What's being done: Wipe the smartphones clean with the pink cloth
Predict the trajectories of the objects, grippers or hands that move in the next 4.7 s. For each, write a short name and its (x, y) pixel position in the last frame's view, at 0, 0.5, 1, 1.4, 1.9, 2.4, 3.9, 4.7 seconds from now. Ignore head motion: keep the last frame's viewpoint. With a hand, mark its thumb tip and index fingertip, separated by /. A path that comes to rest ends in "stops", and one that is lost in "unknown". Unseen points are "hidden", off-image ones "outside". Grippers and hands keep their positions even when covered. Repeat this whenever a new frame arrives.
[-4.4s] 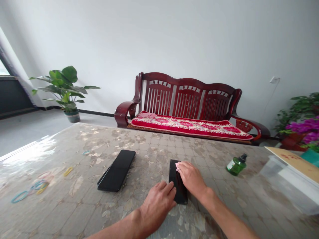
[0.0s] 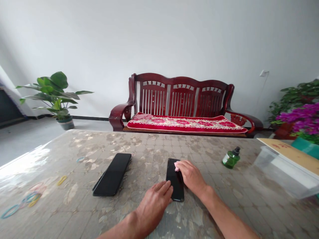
smartphone with silver-pink back: (175, 179) (175, 180) (173, 175) (171, 171) (171, 170) (173, 167) (169, 166) (169, 167)
small pink cloth: (177, 166) (175, 168) (177, 168) (179, 162) (181, 160) (173, 164) (178, 158) (180, 158)
left hand: (168, 201)/(174, 190) (169, 199)/(174, 191) (161, 189)/(171, 184) (172, 192)/(168, 174) (166, 184)/(169, 172) (162, 175)/(165, 176) (158, 171)/(162, 170) (159, 172)/(162, 171)
right hand: (181, 168)/(174, 168) (178, 170)/(172, 170) (180, 170)/(173, 171) (182, 162)/(177, 163) (183, 160)/(180, 162) (177, 167)/(171, 164) (180, 160)/(177, 158) (182, 160)/(176, 156)

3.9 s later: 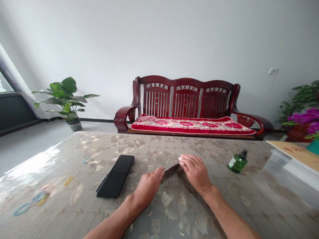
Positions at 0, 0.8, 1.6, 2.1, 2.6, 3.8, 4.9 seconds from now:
small pink cloth: (181, 161) (184, 161) (188, 158) (189, 159) (189, 161) (183, 163) (185, 158)
left hand: (161, 173)/(165, 173) (162, 174)/(165, 174) (162, 174)/(165, 173) (163, 176)/(164, 177) (172, 172)/(171, 173) (175, 170)/(174, 171) (179, 162)/(178, 161)
right hand: (183, 163)/(180, 160) (185, 163)/(179, 159) (191, 159)/(187, 153) (190, 159)/(187, 155) (189, 160)/(186, 156) (188, 166)/(180, 158) (187, 161)/(183, 153)

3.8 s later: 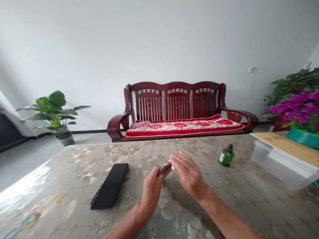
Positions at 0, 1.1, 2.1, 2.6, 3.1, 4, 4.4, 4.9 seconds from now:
smartphone with silver-pink back: (165, 171) (167, 168) (157, 173) (153, 180) (161, 189) (176, 197) (177, 198) (177, 200)
small pink cloth: (172, 164) (175, 159) (161, 171) (172, 172) (174, 165) (168, 165) (168, 172) (168, 177)
left hand: (166, 171)/(166, 173) (169, 163)/(169, 162) (152, 178)/(158, 170) (143, 183)/(144, 179) (154, 193)/(156, 180) (179, 231)/(181, 196) (184, 232)/(179, 197) (177, 230)/(177, 202)
right hand: (178, 166)/(169, 159) (177, 161)/(173, 154) (166, 175)/(158, 168) (172, 170)/(167, 168) (173, 163)/(171, 161) (168, 163)/(165, 162) (168, 170)/(164, 170) (172, 178)/(165, 177)

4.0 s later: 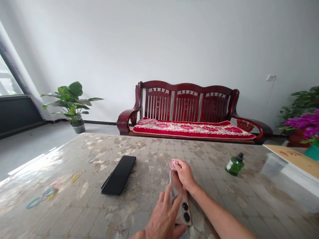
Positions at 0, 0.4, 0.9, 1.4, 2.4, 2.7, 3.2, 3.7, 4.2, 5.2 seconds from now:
small pink cloth: (174, 165) (173, 171) (174, 177) (176, 176) (174, 178) (176, 175) (178, 169) (176, 176) (175, 182) (173, 178)
left hand: (180, 230)/(185, 197) (185, 232)/(182, 197) (178, 229)/(180, 202) (168, 185)/(171, 179) (178, 168)/(172, 176) (179, 175)/(177, 179) (170, 177)/(171, 171) (170, 210)/(175, 208) (177, 233)/(180, 210) (177, 228)/(179, 210)
right hand: (174, 162)/(171, 161) (174, 169)/(170, 169) (177, 177)/(171, 176) (181, 167)/(176, 167) (178, 172)/(175, 172) (180, 169)/(177, 167) (181, 168)/(177, 167) (179, 184)/(173, 185) (181, 194)/(169, 183) (175, 184)/(167, 176)

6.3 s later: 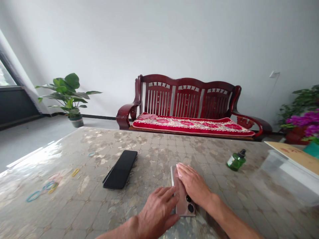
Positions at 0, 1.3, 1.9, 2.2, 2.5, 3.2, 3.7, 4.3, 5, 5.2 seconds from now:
smartphone with silver-pink back: (182, 191) (183, 191) (182, 190) (181, 188) (179, 184) stops
small pink cloth: (178, 169) (180, 172) (177, 173) (175, 174) (173, 173) (178, 175) (181, 169) (181, 171) (176, 177) (174, 173)
left hand: (177, 219)/(181, 202) (178, 217)/(182, 202) (178, 215)/(180, 204) (177, 211)/(179, 202) (174, 204)/(178, 195) (174, 202)/(179, 195) (173, 204)/(177, 195) (173, 202)/(178, 194) (175, 204)/(179, 195) (174, 204)/(175, 201)
right hand: (181, 177)/(175, 168) (183, 182)/(176, 172) (180, 183)/(172, 174) (178, 183)/(169, 175) (176, 180)/(168, 173) (182, 185)/(173, 176) (183, 176)/(176, 170) (183, 179)/(175, 171) (178, 186)/(170, 179) (176, 180)/(168, 178)

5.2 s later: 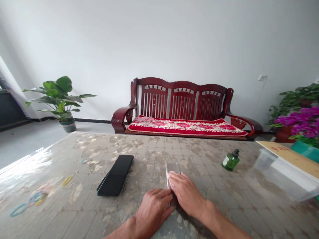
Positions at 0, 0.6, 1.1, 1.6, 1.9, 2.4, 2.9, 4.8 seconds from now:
smartphone with silver-pink back: (175, 185) (176, 185) (175, 185) (176, 185) (176, 187) (172, 187) (165, 176) (176, 186)
small pink cloth: (170, 176) (176, 171) (178, 181) (177, 180) (178, 178) (175, 180) (175, 176) (170, 171)
left hand: (172, 208)/(172, 205) (173, 206)/(172, 206) (171, 207)/(171, 205) (161, 179)/(173, 173) (169, 174)/(180, 172) (160, 183)/(170, 174) (163, 189)/(160, 173) (171, 202)/(176, 201)
right hand: (173, 183)/(165, 181) (178, 177)/(171, 171) (182, 193)/(173, 182) (181, 191)/(172, 182) (179, 192)/(172, 184) (178, 194)/(170, 183) (175, 191)/(169, 178) (174, 181)/(166, 173)

